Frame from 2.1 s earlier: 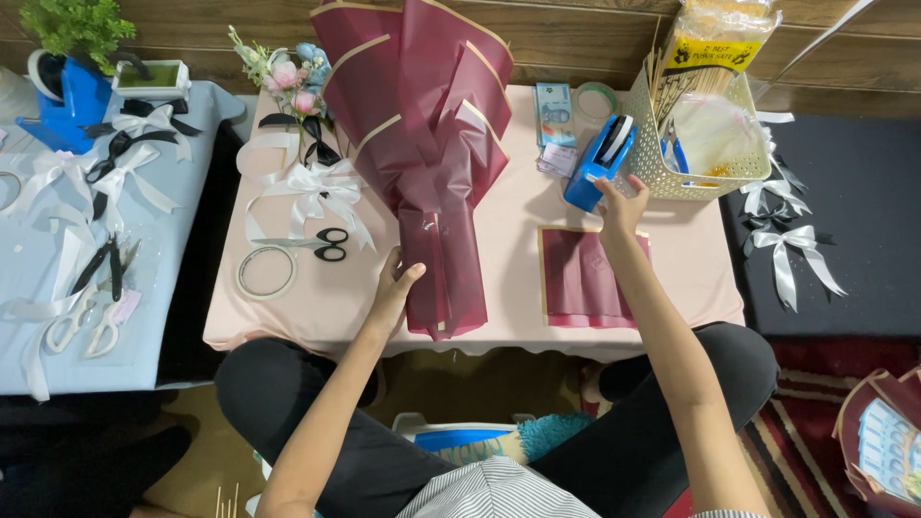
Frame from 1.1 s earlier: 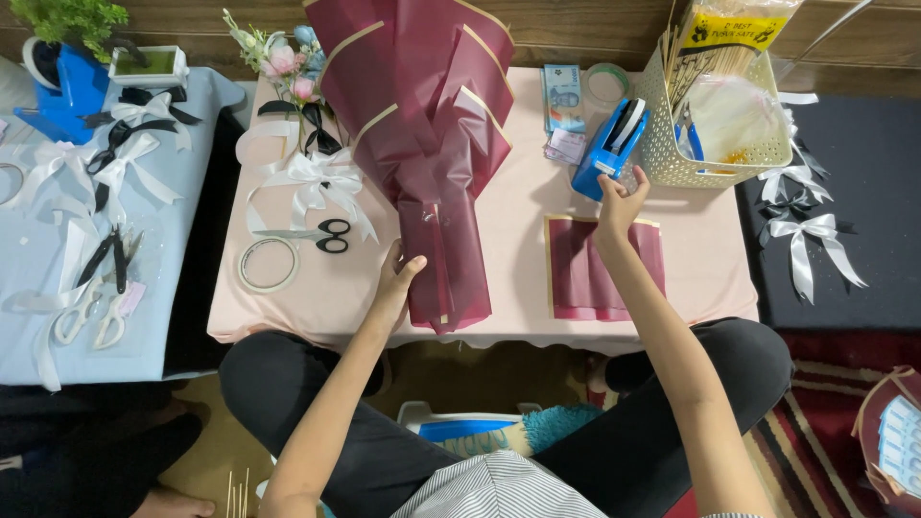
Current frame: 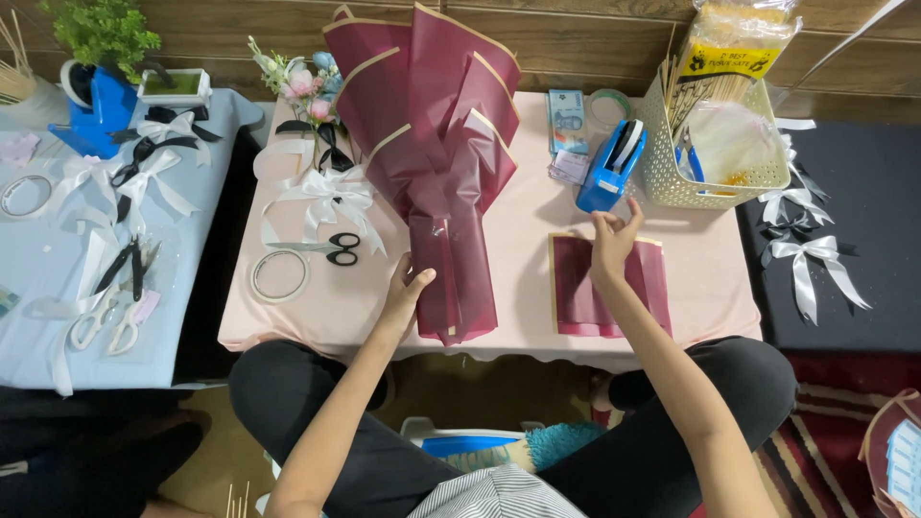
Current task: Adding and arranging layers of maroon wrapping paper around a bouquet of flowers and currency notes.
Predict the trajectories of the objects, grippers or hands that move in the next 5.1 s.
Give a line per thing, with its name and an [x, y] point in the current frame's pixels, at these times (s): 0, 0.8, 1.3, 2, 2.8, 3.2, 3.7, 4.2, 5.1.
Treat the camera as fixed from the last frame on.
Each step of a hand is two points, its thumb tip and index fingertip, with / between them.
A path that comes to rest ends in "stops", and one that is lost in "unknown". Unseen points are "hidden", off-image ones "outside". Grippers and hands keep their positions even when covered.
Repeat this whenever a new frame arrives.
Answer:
left hand: [432, 267]/[429, 255] [435, 266]/[427, 255] [438, 269]/[429, 257] [446, 274]/[433, 260] [446, 275]/[434, 261] [445, 274]/[432, 260] [446, 275]/[435, 262] [450, 277]/[436, 260] [443, 269]/[417, 249]
right hand: [595, 214]/[633, 196] [498, 249]/[498, 240] [484, 262]/[485, 261] [465, 278]/[462, 270] [464, 278]/[461, 267] [462, 277]/[458, 250] [458, 272]/[492, 216] [468, 266]/[496, 217] [466, 281]/[466, 267]

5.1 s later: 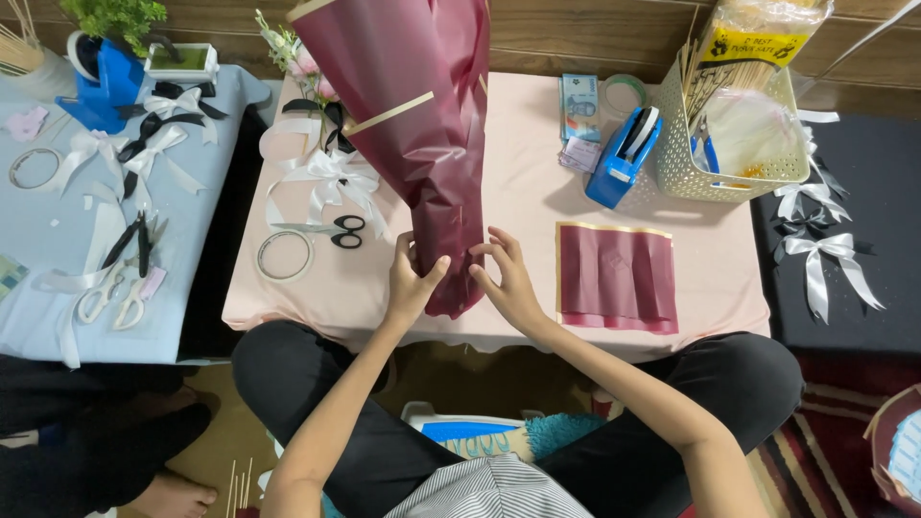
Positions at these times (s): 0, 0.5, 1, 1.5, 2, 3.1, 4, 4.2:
maroon-wrapped bouquet of flowers and banknotes: [429, 147] [486, 145] [501, 185] [480, 198] [488, 200] [507, 198] [512, 5] outside
left hand: [449, 255]/[422, 234] [471, 278]/[482, 246] [461, 245]/[447, 242] [470, 261]/[464, 258] [477, 268]/[467, 256] [487, 268]/[471, 250] [477, 130]/[469, 90] [470, 128]/[468, 85]
right hand: [471, 268]/[473, 254] [474, 253]/[487, 217] [498, 254]/[488, 253] [493, 263]/[501, 271] [509, 274]/[514, 276] [517, 282]/[520, 269] [512, 137]/[519, 108] [512, 131]/[517, 105]

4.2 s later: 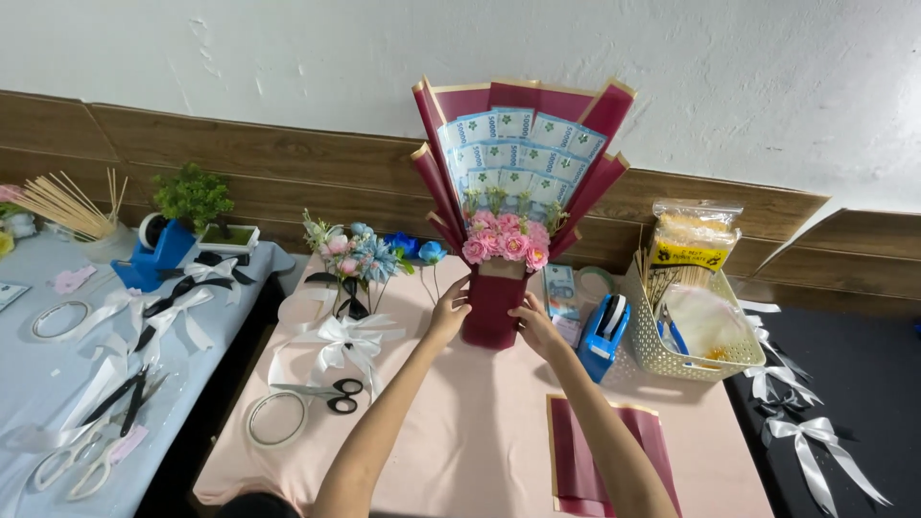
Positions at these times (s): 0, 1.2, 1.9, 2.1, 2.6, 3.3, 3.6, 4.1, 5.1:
maroon-wrapped bouquet of flowers and banknotes: [507, 222] [503, 268] stops
gold-edged maroon wrapping sheet: [610, 458] [610, 458] [602, 466] [601, 466] [587, 451] [482, 444] [480, 449] [475, 471] [475, 470]
left hand: [470, 308]/[469, 274] [452, 351]/[449, 326] [434, 432]/[440, 405] [430, 429]/[434, 402] [444, 432]/[447, 406] [456, 445]/[447, 420] [443, 432]/[446, 424] [465, 470]/[446, 403] [466, 512]/[471, 438]
right hand: [506, 314]/[511, 293] [543, 349]/[553, 323] [634, 454]/[648, 439] [624, 462]/[648, 441] [617, 457]/[619, 432] [533, 454]/[554, 406] [520, 458]/[517, 426] [495, 480]/[487, 449] [471, 493]/[481, 445]

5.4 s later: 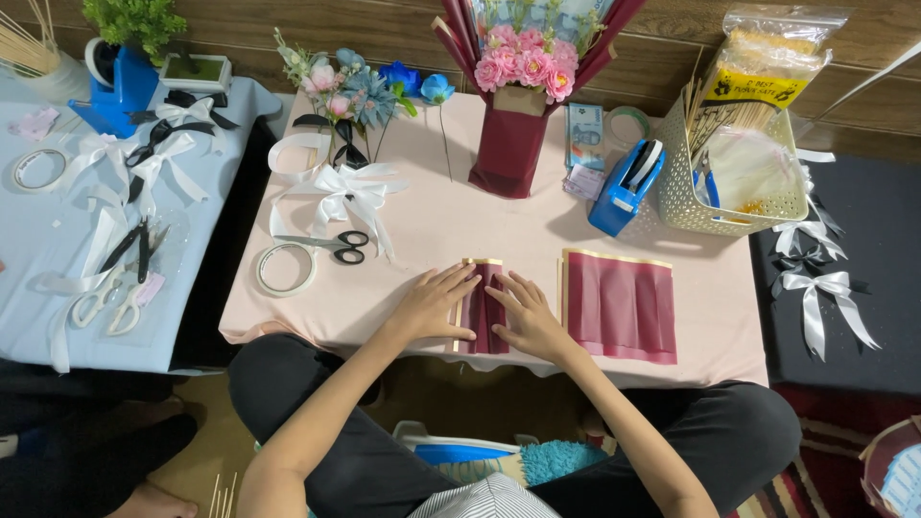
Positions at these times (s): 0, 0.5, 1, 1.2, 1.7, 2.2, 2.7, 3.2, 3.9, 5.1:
left hand: [476, 342]/[482, 277] [478, 340]/[483, 275] [478, 342]/[478, 278] [479, 341]/[478, 278] [478, 342]/[476, 282] [475, 339]/[478, 286] [476, 339]/[475, 281] [476, 340]/[477, 281] [477, 338]/[476, 297] [476, 324]/[476, 296]
right hand: [490, 332]/[485, 291] [479, 335]/[482, 290] [481, 335]/[478, 292] [482, 335]/[478, 291] [483, 333]/[485, 289] [483, 334]/[482, 289] [480, 334]/[481, 289] [478, 332]/[481, 288] [479, 332]/[481, 289] [602, 241]/[604, 222]

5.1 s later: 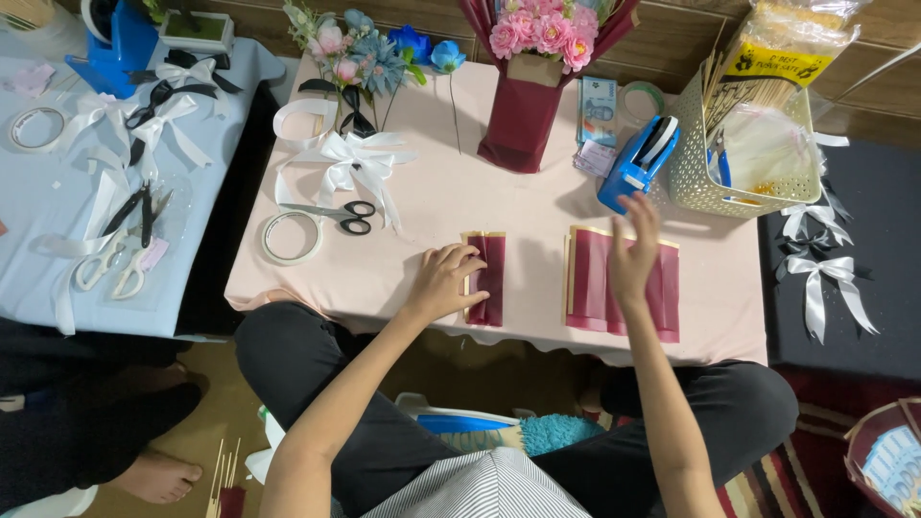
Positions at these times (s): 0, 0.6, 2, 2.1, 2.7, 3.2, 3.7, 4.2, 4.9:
right hand: [614, 216]/[616, 197] [640, 167]/[645, 171] [620, 190]/[618, 196] [620, 189]/[619, 194] [606, 223]/[608, 218] [509, 276]/[491, 236] [496, 273]/[471, 224] stops

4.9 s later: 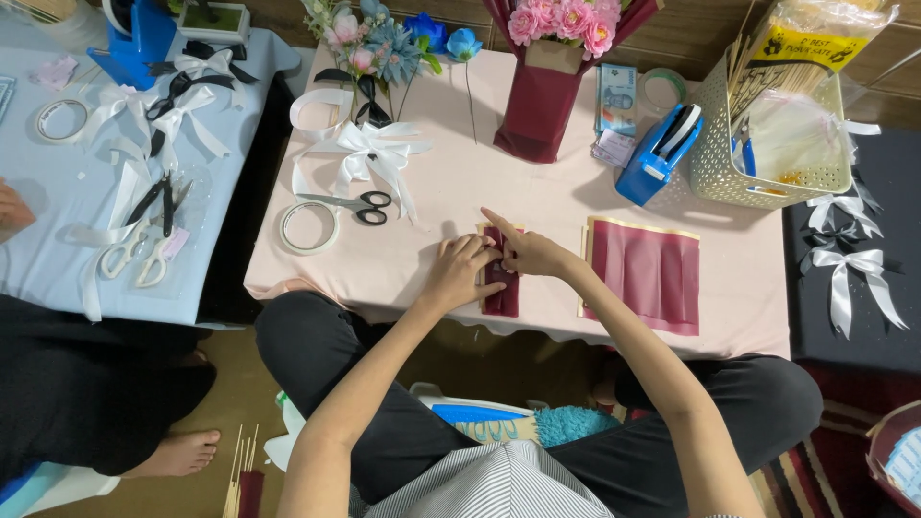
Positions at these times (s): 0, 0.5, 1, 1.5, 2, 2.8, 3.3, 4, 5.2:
gold-edged maroon wrapping sheet: [499, 270] [500, 270] [502, 270] [500, 270] [504, 270] [416, 217] [433, 216] [471, 219] [471, 219]
gold-edged maroon wrapping sheet: [643, 275] [643, 275] [643, 275] [643, 275] [643, 275] [643, 275] [641, 276] [645, 277] [545, 273]
left hand: [502, 288]/[498, 259] [502, 288]/[495, 258] [503, 288]/[495, 259] [500, 272]/[495, 241] [498, 262]/[489, 214] [411, 203]/[373, 173] [418, 193]/[391, 160] [618, 286]/[624, 245] [515, 270]/[508, 226]
right hand: [509, 264]/[486, 213] [502, 268]/[484, 211] [506, 273]/[501, 208] [509, 271]/[522, 211] [510, 272]/[524, 213] [567, 236]/[580, 197] [682, 251]/[684, 244] [676, 274]/[698, 273] [556, 266]/[562, 248]

